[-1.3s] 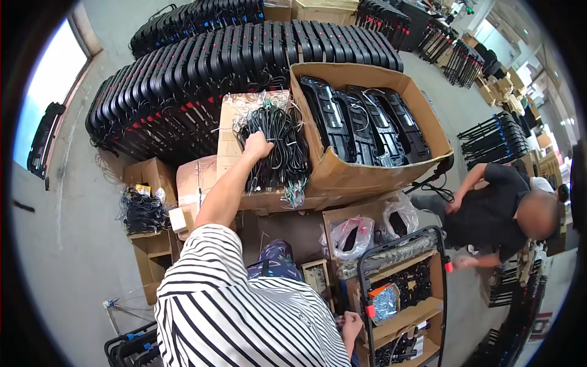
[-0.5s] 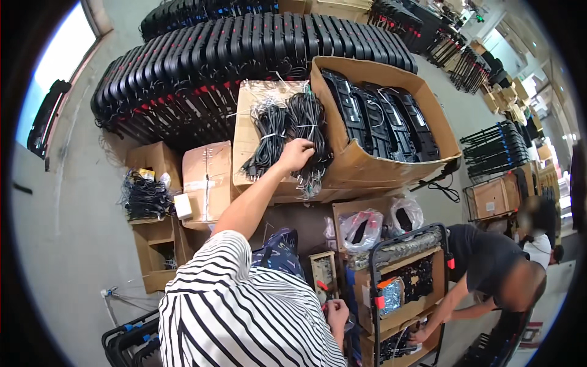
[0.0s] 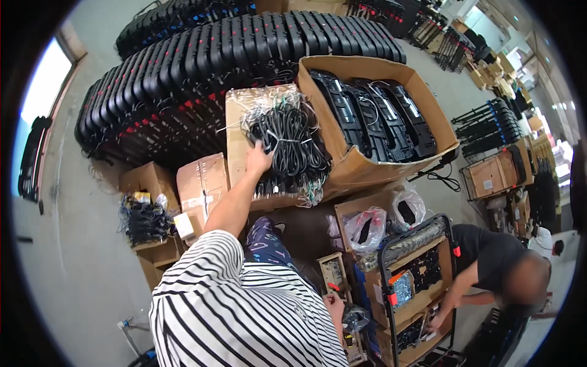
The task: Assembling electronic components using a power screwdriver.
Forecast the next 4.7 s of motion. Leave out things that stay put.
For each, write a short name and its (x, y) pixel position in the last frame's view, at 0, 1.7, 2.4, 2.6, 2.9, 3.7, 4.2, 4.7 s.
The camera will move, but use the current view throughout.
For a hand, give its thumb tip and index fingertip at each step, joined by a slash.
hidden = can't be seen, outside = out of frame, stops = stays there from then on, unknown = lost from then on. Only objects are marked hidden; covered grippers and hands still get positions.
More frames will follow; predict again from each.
large bundle of black power cords: (284, 140) (224, 118) (288, 147) (284, 146) (279, 144) (273, 139) stops
yellow and black utility knife: hidden (346, 338) (323, 328) (336, 275) (331, 202) (303, 172) (289, 162) (281, 131)
left hand: (269, 152)/(262, 149) (214, 111)/(216, 109) (272, 155)/(258, 139) (275, 169)/(265, 155) (273, 180)/(270, 175) (278, 180)/(271, 177) stops
right hand: (326, 295)/(327, 296) (350, 329)/(353, 328) (325, 332)/(331, 325) (329, 285)/(341, 271) (330, 217)/(337, 195) (306, 180)/(314, 168) (293, 171)/(296, 155) (285, 145)/(288, 124)

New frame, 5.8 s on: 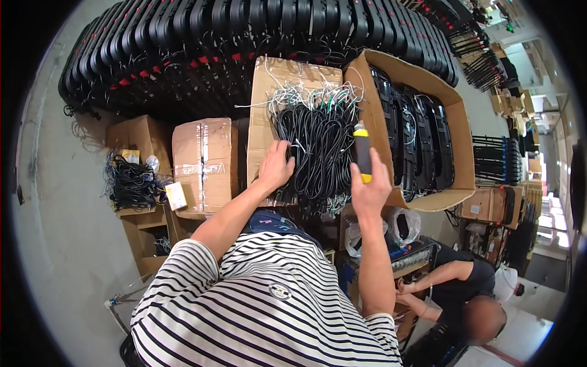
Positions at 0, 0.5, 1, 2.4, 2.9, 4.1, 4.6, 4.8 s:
yellow and black utility knife: (362, 152) (297, 158) (374, 99) (352, 159) (359, 152) (325, 330) (324, 332) hidden
left hand: (293, 155)/(289, 149) (287, 152)/(285, 147) (293, 152)/(289, 145) (325, 151)/(315, 120) (326, 151)/(317, 120) (295, 128)/(279, 109) (285, 127)/(275, 119) (298, 145)/(289, 148)
right hand: (358, 165)/(376, 149) (303, 174)/(304, 158) (367, 113)/(386, 94) (354, 168)/(358, 157) (361, 164)/(368, 153) (322, 329)/(317, 325) (322, 331)/(319, 326) (311, 322)/(309, 318)

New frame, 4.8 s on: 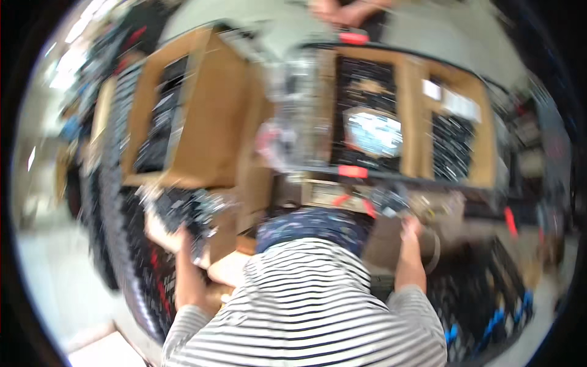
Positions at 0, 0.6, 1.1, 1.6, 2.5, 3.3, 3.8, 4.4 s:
single black power cord: hidden (165, 242) (162, 205) (260, 172) (323, 300) (321, 297) (332, 291) (294, 238)
left hand: (186, 222)/(191, 226) (155, 239)/(159, 237) (176, 209)/(189, 210) (253, 212)/(257, 207) (273, 297)/(283, 278) (319, 303)/(330, 287) (341, 282)/(341, 271) (311, 217)/(309, 218)
right hand: (413, 215)/(407, 215) (355, 219)/(354, 219) (150, 187)/(150, 185) (263, 140)/(266, 159) (335, 293)/(334, 281) (336, 291)/(336, 283) (346, 280)/(350, 268) (311, 225)/(306, 226)

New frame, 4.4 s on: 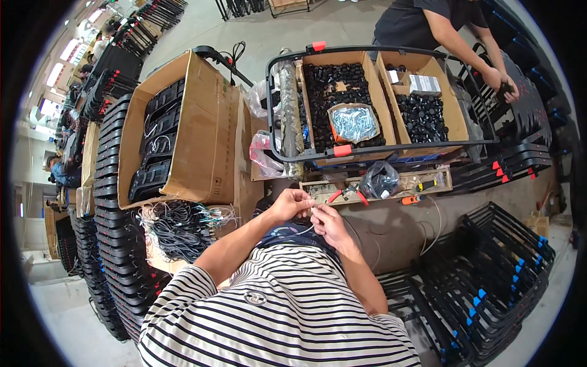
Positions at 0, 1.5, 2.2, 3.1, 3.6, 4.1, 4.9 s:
single black power cord: (301, 226) (297, 177) (295, 175) (310, 195) (307, 182) (305, 174) (298, 188)
left hand: (314, 201)/(312, 204) (298, 165)/(302, 158) (305, 158)/(305, 159) (301, 134)/(300, 131) (300, 110)/(296, 111) (287, 151)/(287, 159) (297, 160)/(302, 165)
right hand: (315, 209)/(311, 212) (305, 167)/(300, 169) (305, 169)/(302, 169) (309, 213)/(310, 219) (310, 200)/(305, 207) (310, 173)/(306, 180) (374, 186)/(376, 181)

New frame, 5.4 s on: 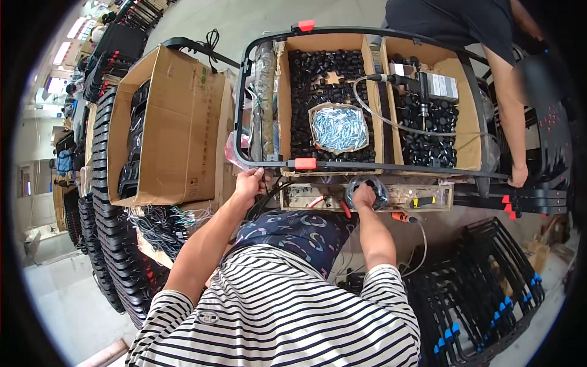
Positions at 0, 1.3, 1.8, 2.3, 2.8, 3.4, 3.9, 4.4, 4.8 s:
single black power cord: (266, 195) (255, 220) (249, 220) (262, 216) (264, 205) (259, 208) (258, 210) (263, 207) (259, 209)
small black plastic cord clip: hidden (288, 197) (268, 189) (269, 198) (268, 187) (267, 190) (266, 191) (259, 196) (253, 202)
left hand: (262, 169)/(267, 175) (262, 189)/(266, 193) (262, 191)/(265, 196) (267, 191)/(273, 191) (268, 179)/(273, 186) (264, 184)/(268, 185) (264, 188)/(268, 187) (258, 200)/(261, 199) (253, 202)/(257, 201)
right hand: (359, 189)/(361, 188) (288, 199)/(288, 203) (268, 183)/(275, 194) (269, 198)/(271, 196) (268, 196)/(268, 196) (268, 196)/(269, 197) (266, 196)/(268, 197) (319, 198)/(335, 199) (326, 201)/(342, 200)

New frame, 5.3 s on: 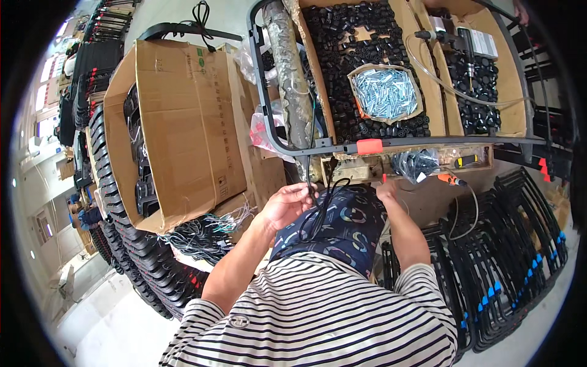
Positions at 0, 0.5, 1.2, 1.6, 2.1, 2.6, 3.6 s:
single black power cord: (318, 209) (330, 223) (304, 236) (292, 241) stops
red-handled pliers: (383, 180) (343, 201) (336, 209) (333, 204) (328, 199) (325, 198) (339, 194)
left hand: (305, 190)/(314, 189) (312, 184)/(317, 181) (312, 176)/(321, 173) (296, 158)/(295, 148) (315, 174)/(311, 166) (314, 175)/(311, 169) (319, 185)/(313, 167)
right hand: (381, 183)/(382, 184) (351, 221)/(346, 206) (339, 230)/(350, 203) (332, 226)/(350, 199) (328, 218)/(347, 202) (323, 219)/(344, 198) (341, 212)/(333, 206)

